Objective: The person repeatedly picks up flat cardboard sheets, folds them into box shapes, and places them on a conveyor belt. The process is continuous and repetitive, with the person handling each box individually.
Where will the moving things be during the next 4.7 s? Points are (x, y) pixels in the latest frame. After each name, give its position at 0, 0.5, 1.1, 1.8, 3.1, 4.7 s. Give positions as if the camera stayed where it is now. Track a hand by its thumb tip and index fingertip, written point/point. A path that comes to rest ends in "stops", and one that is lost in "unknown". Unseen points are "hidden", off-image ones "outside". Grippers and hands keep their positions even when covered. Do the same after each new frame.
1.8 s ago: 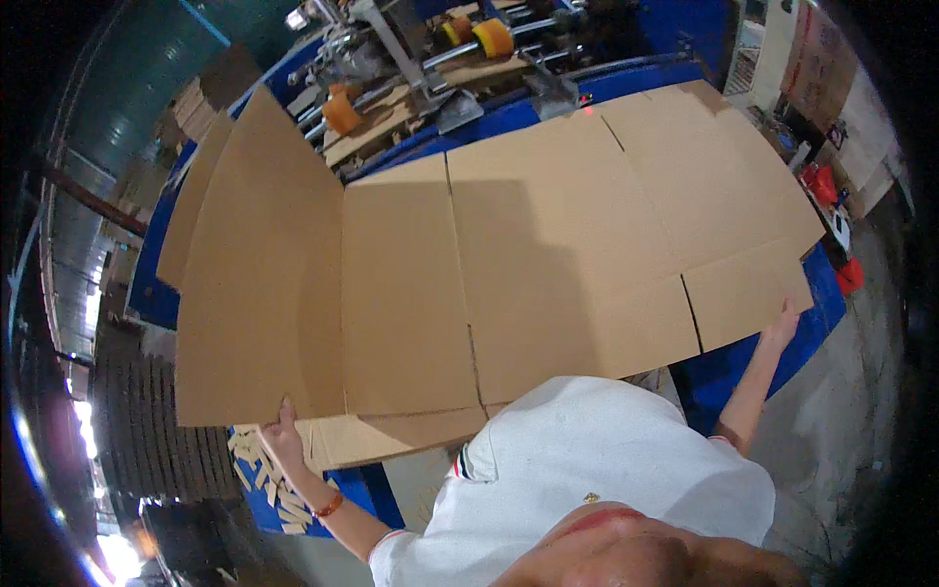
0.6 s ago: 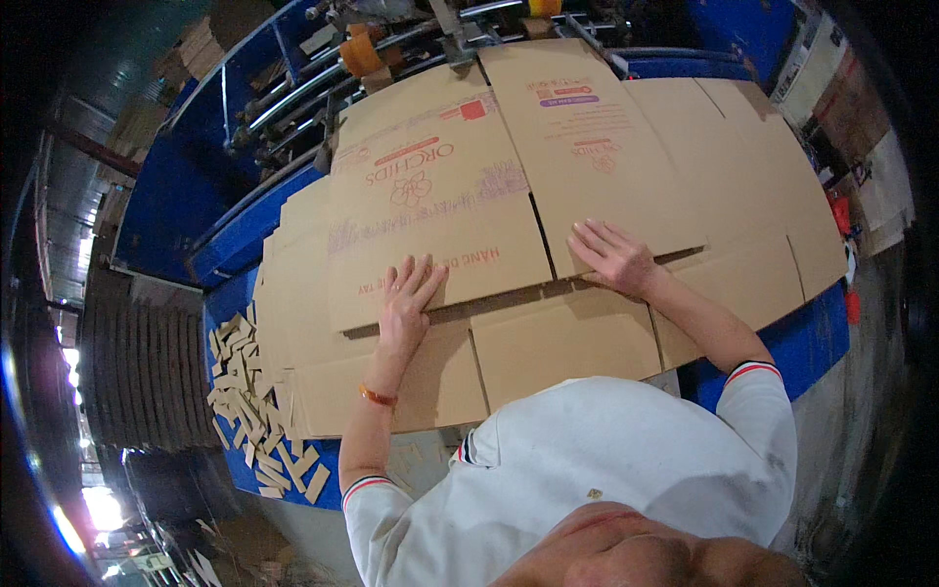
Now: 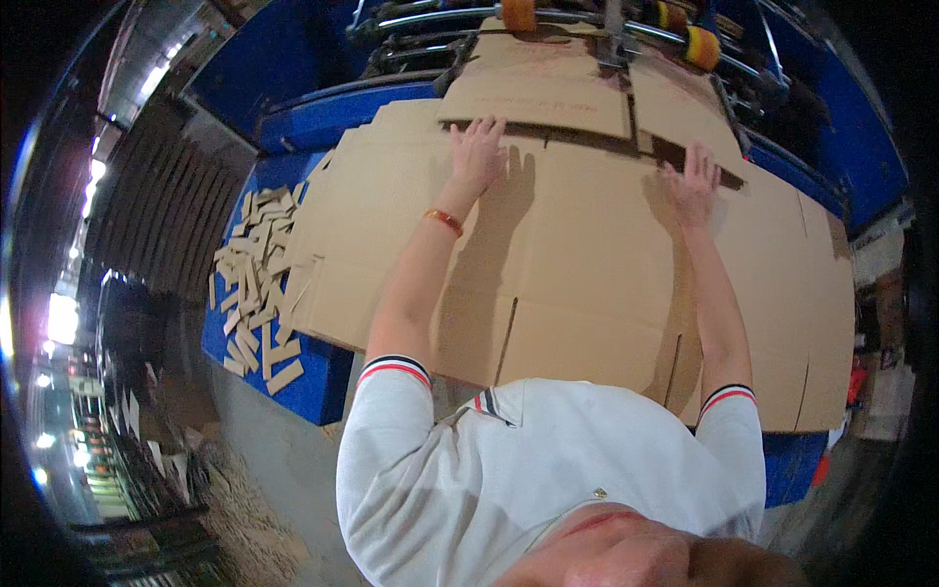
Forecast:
printed cardboard box blank: (587, 88) (610, 59) (610, 59) hidden hidden hidden
printed cardboard box blank: (572, 264) (581, 239) (615, 252) (586, 247) (597, 209) (594, 192)
left hand: (495, 147)/(497, 117) (326, 220)/(310, 229) (277, 293)/(291, 241) (301, 239)/(296, 233) (442, 201)/(437, 193) (489, 294)/(490, 236)
right hand: (676, 164)/(687, 141) (668, 172)/(675, 157) (675, 313)/(691, 294) (777, 442)/(784, 439) (749, 265)/(753, 256) (665, 331)/(688, 277)

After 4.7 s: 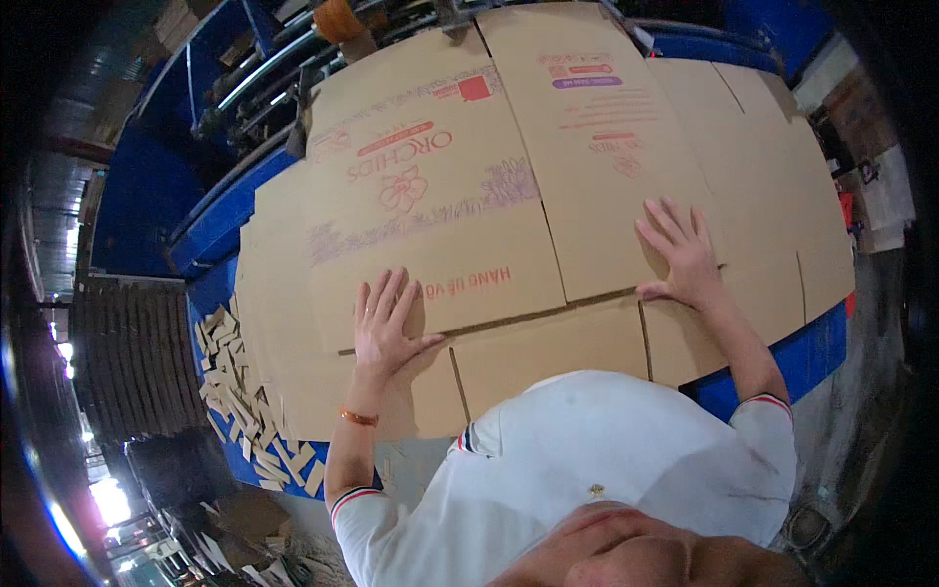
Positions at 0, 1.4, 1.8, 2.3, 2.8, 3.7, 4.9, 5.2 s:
printed cardboard box blank: (499, 176) (442, 21) (442, 21) hidden hidden hidden hidden hidden
printed cardboard box blank: (550, 345) (391, 340) (471, 304) (507, 364) (518, 255) (325, 130) stops
printed cardboard box blank: hidden hidden (405, 403) (405, 403) (405, 403) (405, 403) (440, 316) (456, 339)
left hand: (442, 336)/(413, 280) (169, 405)/(181, 352) (313, 409)/(284, 387) (271, 363)/(265, 355) (439, 363)/(466, 331) (310, 288)/(290, 279) (186, 288)/(161, 303) (215, 514)/(185, 396)
right hand: (640, 289)/(644, 221) (634, 308)/(638, 278) (770, 329)/(786, 338) (816, 338)/(816, 319) (629, 322)/(631, 296) (642, 230)/(644, 197) (667, 246)/(670, 223) (692, 274)/(702, 252)

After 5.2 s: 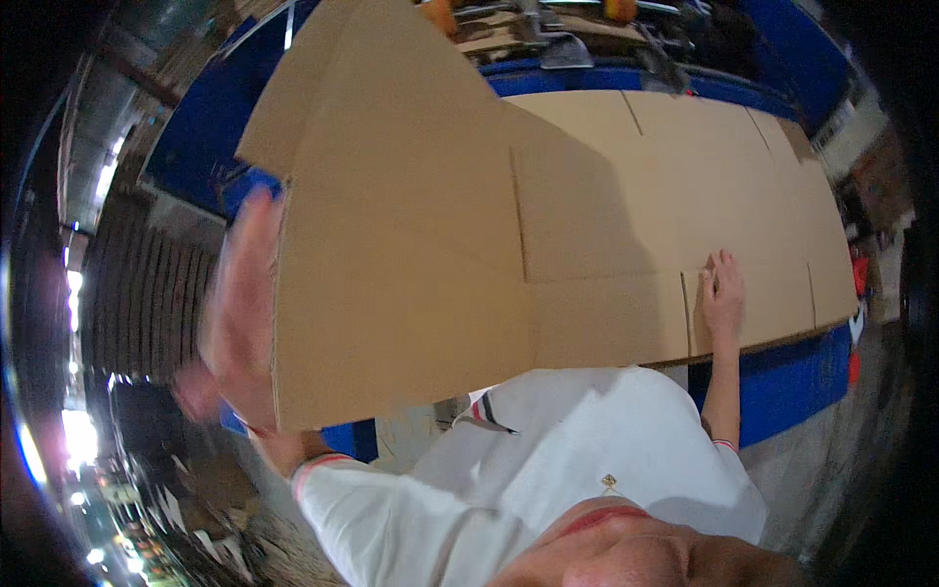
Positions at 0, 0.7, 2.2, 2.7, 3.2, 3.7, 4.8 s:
printed cardboard box blank: (536, 227) (571, 212) (557, 130) (530, 55) (530, 55) (530, 55) hidden
printed cardboard box blank: hidden (547, 242) (547, 242) (547, 242) (547, 242) (546, 235) (527, 245)
cardboard offcut strip: hidden hidden hidden hidden hidden (336, 248) (210, 297)
left hand: (266, 294)/(287, 197) (297, 274)/(290, 268) (485, 218)/(514, 187) (442, 195)/(436, 164) (325, 265)/(312, 276) (337, 239)/(322, 255) (323, 350)/(326, 306)
right hand: (712, 277)/(722, 260) (793, 351)/(799, 343) (656, 213)/(645, 190) (661, 165)/(662, 149) (691, 213)/(690, 199) (694, 212)/(692, 199) (747, 298)/(761, 292)

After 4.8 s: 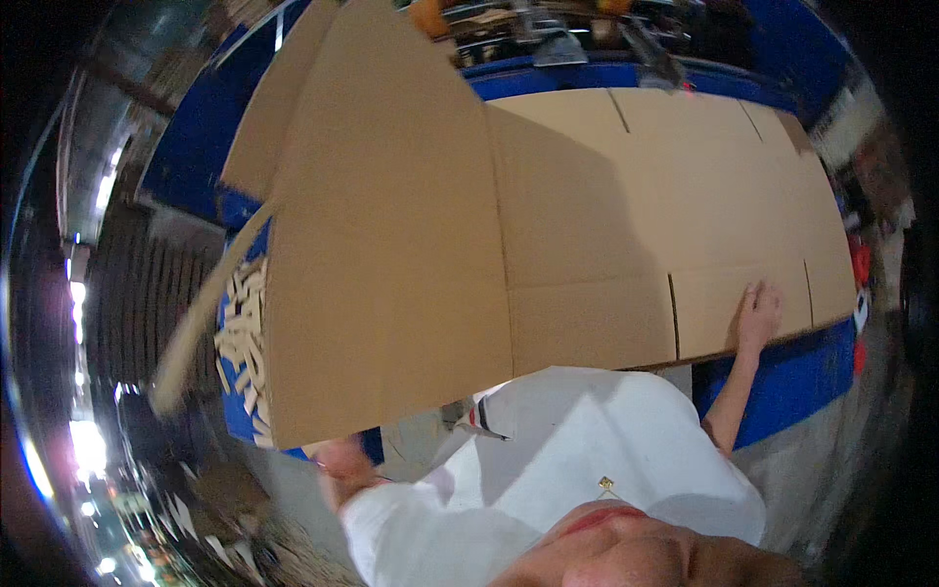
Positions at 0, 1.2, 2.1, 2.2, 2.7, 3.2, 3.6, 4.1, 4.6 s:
printed cardboard box blank: (528, 242) (559, 185) (560, 189) (557, 171) (542, 143) (539, 117) (525, 101) (515, 47) (515, 47)
printed cardboard box blank: hidden (583, 333) (583, 333) (583, 333) (583, 333) (583, 333) (583, 333) (502, 239) (494, 236)
left hand: (320, 358)/(323, 313) (481, 307)/(507, 275) (472, 304)/(509, 266) (473, 274)/(508, 240) (480, 230)/(499, 199) (487, 190)/(502, 164) (491, 166)/(495, 139) (339, 245)/(328, 256) (294, 236)/(280, 243)
right hand: (752, 292)/(766, 285) (674, 282)/(672, 254) (638, 307)/(636, 256) (633, 278)/(632, 230) (637, 220)/(642, 179) (638, 178)/(635, 144) (637, 151)/(631, 124) (638, 123)/(660, 97) (643, 142)/(656, 114)

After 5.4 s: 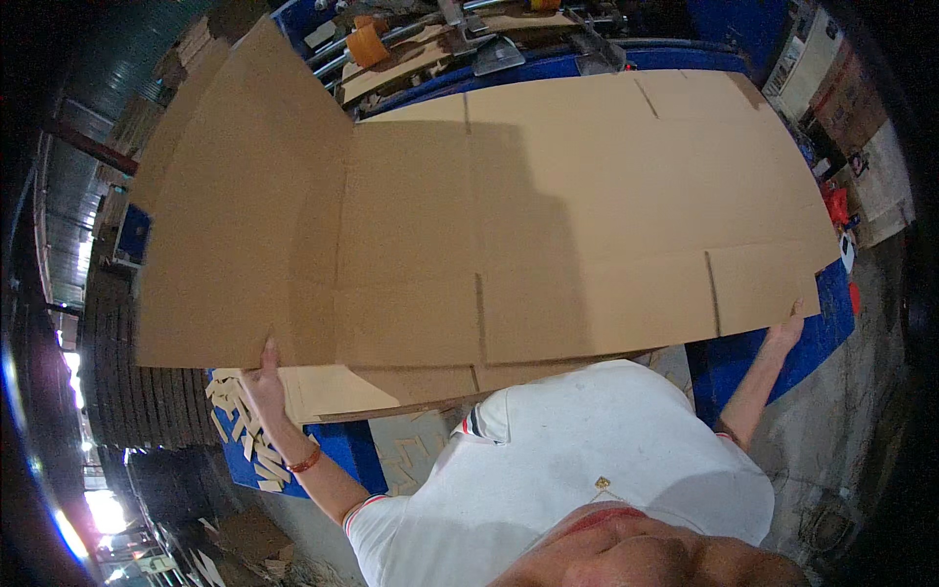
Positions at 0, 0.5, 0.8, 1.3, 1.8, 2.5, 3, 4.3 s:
printed cardboard box blank: (499, 235) (513, 164) (511, 168) (492, 102) (455, 73) (455, 73) (455, 73) hidden
printed cardboard box blank: (403, 389) (403, 389) (403, 389) (403, 389) (403, 389) (485, 247) (470, 239) (511, 189)
left hand: (271, 346)/(259, 341) (388, 316)/(389, 285) (444, 328)/(471, 295) (422, 219)/(444, 191) (388, 213)/(373, 186) (266, 322)/(248, 329) (328, 417)/(297, 379) (453, 336)/(479, 303)
right hand: (800, 294)/(796, 287) (689, 218)/(696, 188) (619, 294)/(608, 261) (583, 185)/(565, 157) (584, 175)/(587, 140) (607, 194)/(609, 169) (728, 262)/(742, 249) (634, 286)/(618, 264)

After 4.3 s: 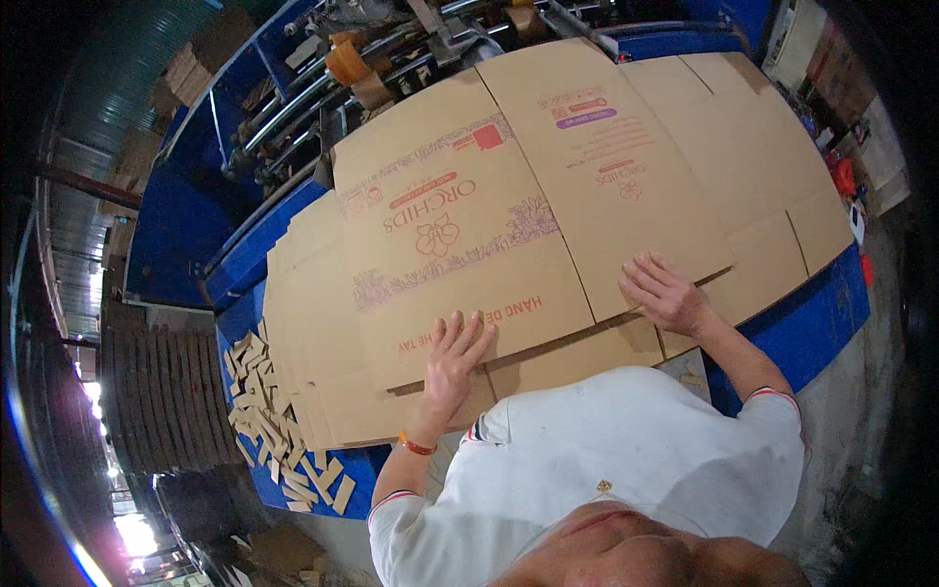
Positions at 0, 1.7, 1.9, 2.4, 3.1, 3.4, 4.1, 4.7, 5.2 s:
printed cardboard box blank: (514, 213) (410, 84) (410, 84) (410, 84) hidden hidden hidden hidden hidden
printed cardboard box blank: (572, 355) (454, 301) (477, 275) (499, 265) (506, 221) (499, 180) (394, 100) stops
left hand: (466, 360)/(490, 327) (213, 416)/(224, 372) (346, 443)/(323, 412) (272, 384)/(266, 380) (459, 360)/(480, 328) (438, 307)/(461, 274) (352, 237)/(333, 228) (281, 295)/(273, 306) (310, 300)/(304, 313)
right hand: (648, 299)/(631, 279) (675, 236)/(673, 217) (763, 260)/(783, 257) (813, 308)/(809, 294) (643, 294)/(627, 272) (599, 264)/(583, 239) (598, 175)/(597, 149) (609, 165)/(609, 150) (601, 162)/(600, 146)

